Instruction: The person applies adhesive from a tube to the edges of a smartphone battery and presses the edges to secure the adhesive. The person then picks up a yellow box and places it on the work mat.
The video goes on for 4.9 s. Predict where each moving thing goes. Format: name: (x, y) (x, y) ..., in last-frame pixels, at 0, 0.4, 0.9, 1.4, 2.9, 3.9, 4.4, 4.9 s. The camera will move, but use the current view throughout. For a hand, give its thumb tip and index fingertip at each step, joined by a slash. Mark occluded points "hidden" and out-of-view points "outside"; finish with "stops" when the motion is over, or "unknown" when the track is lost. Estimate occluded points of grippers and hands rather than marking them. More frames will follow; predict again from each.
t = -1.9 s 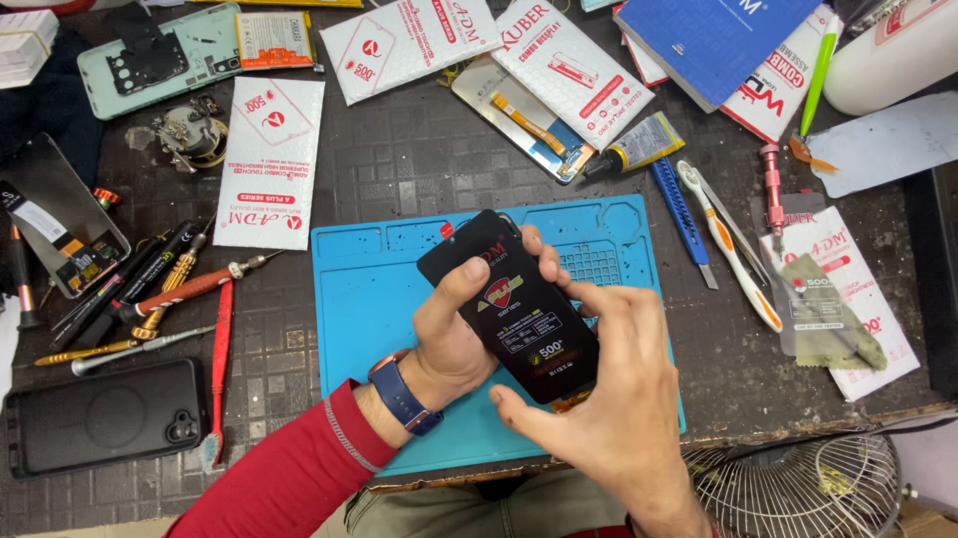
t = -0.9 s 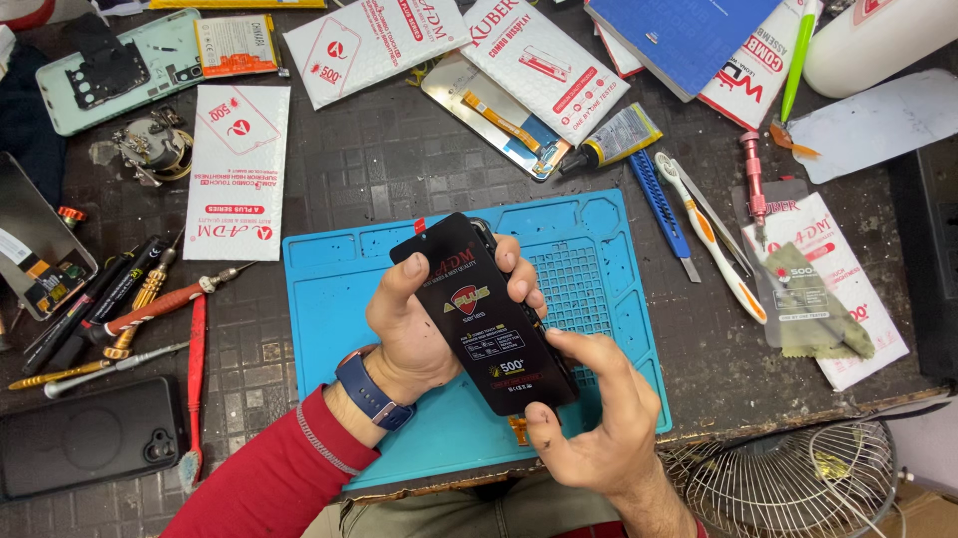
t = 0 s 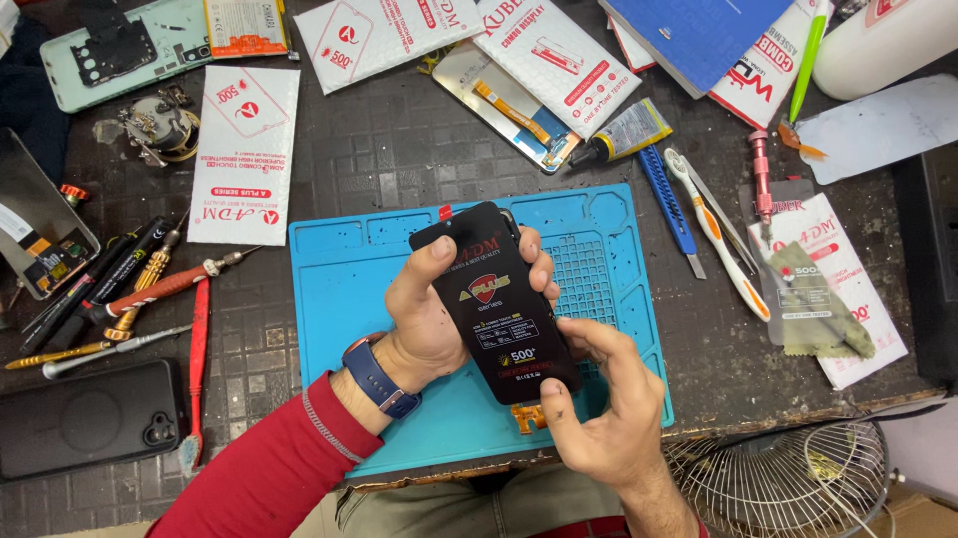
black replacement phone screen with printed film: (495, 303) (493, 302) (493, 302) (494, 303) (502, 327) (507, 323) stops
left hand: (440, 240)/(526, 253) (439, 238)/(524, 245) (449, 228)/(529, 240) (444, 224)/(527, 241) (465, 218)/(557, 277) (474, 217)/(558, 269) (472, 216)/(560, 272) (464, 201)/(558, 263)
right hand: (552, 378)/(568, 323) (551, 375)/(563, 324) (543, 379)/(564, 314) (547, 374)/(558, 317) (530, 436)/(506, 410) (545, 352)/(535, 310) (570, 382)/(539, 319) (541, 425)/(520, 389)

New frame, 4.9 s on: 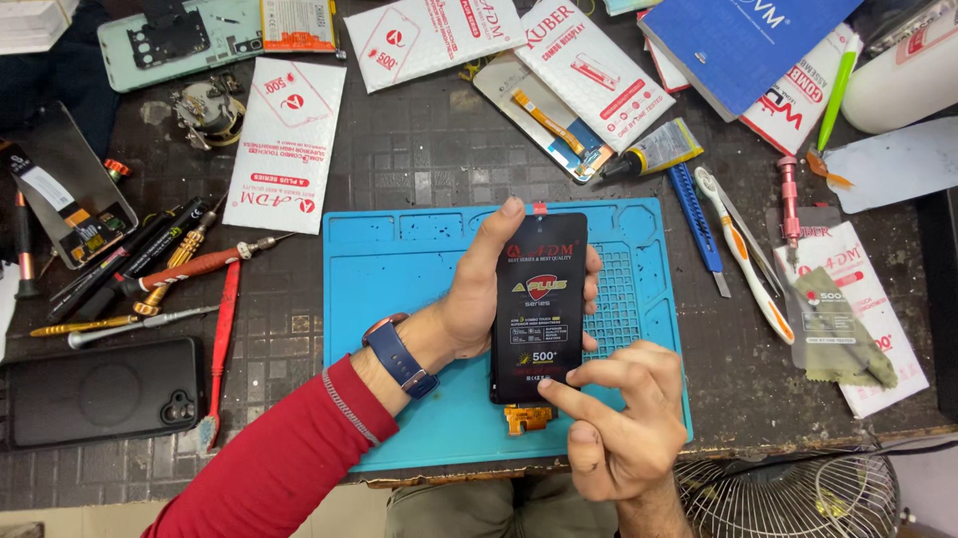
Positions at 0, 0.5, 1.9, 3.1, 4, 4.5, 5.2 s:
right hand: (572, 416)/(551, 380) (573, 417)/(553, 380) (572, 369)/(563, 316) (545, 385)/(548, 323) (535, 387)/(537, 336) (539, 384)/(546, 332) (552, 381)/(553, 326)

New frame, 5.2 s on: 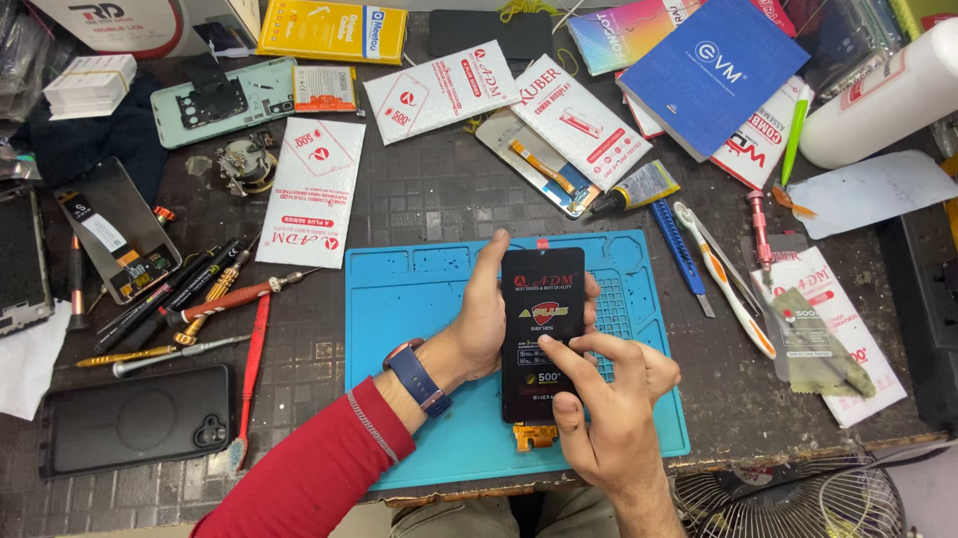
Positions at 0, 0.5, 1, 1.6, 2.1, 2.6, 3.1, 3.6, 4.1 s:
right hand: (553, 392)/(551, 344) (593, 377)/(582, 326) (602, 376)/(580, 323) (562, 375)/(596, 314) (556, 373)/(580, 318) (557, 372)/(580, 319) (556, 371)/(579, 319) (558, 369)/(579, 317) (580, 373)/(596, 315)

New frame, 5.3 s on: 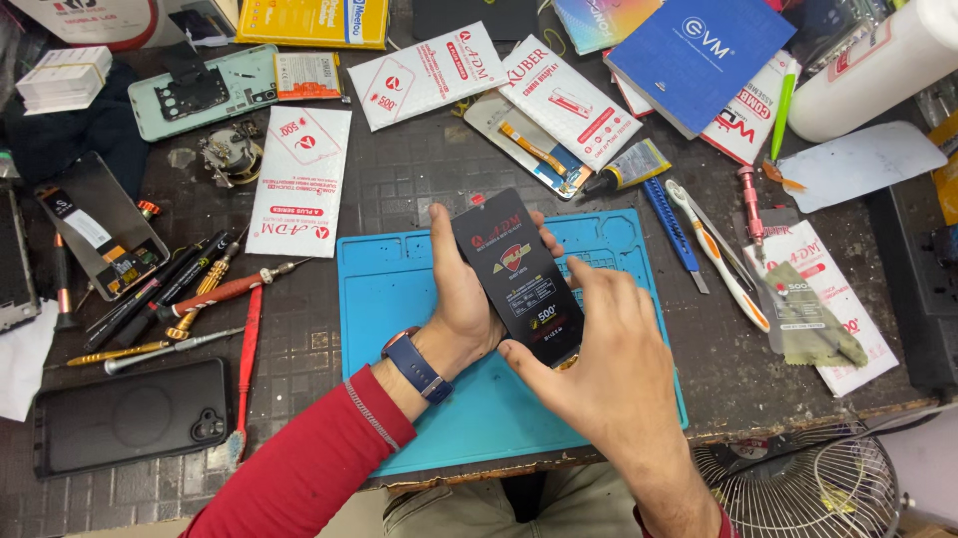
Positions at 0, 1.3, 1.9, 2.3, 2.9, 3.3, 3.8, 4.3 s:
black replacement phone screen with printed film: (519, 279) (530, 225) (517, 194) (513, 190) (535, 229) (568, 204) (558, 227) (516, 278)
left hand: (432, 201)/(538, 216) (430, 197)/(540, 195) (435, 193)/(539, 185) (438, 191)/(551, 185) (444, 192)/(553, 199) (478, 203)/(563, 209) (470, 202)/(559, 206) (429, 195)/(542, 213)
right hand: (514, 351)/(578, 266) (522, 296)/(576, 233) (510, 271)/(574, 206) (505, 267)/(570, 203) (515, 300)/(579, 239) (548, 279)/(617, 214) (535, 301)/(599, 238) (500, 342)/(566, 280)

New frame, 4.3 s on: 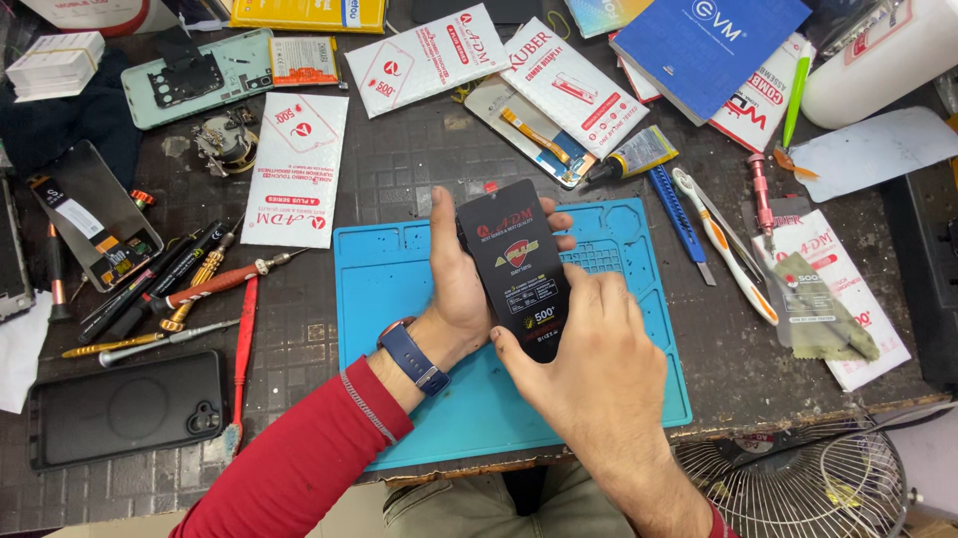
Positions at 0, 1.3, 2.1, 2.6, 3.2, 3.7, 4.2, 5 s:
right hand: (502, 338)/(570, 274) (615, 137)/(597, 172) (608, 144)/(592, 171) (608, 143)/(591, 173) (597, 152)/(586, 177) stops

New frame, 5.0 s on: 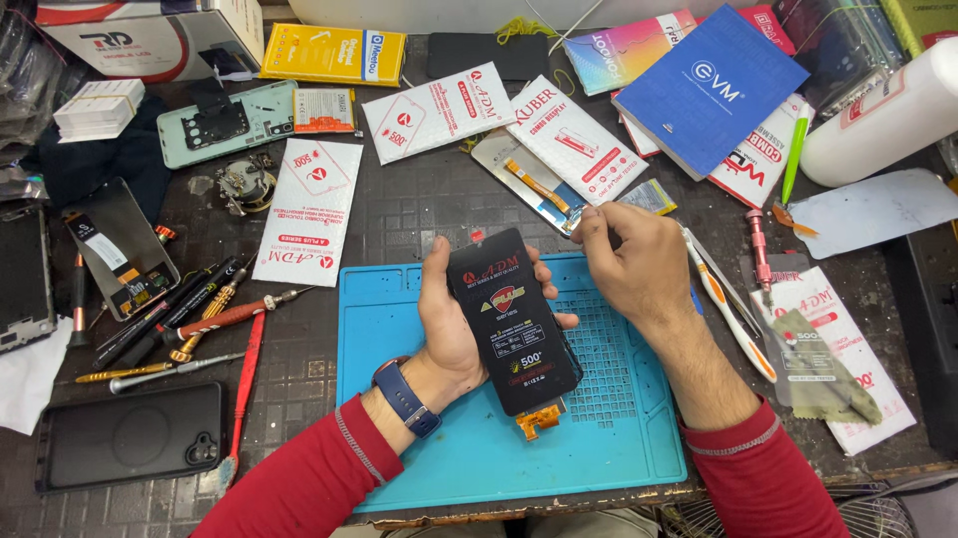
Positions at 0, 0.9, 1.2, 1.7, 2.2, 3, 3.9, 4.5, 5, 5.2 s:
right hand: (588, 208)/(582, 234) (575, 229)/(574, 233) (558, 366)/(560, 205) (555, 394)/(543, 227) (554, 390)/(537, 233) (598, 245)/(587, 258) (578, 245)/(594, 250) stops

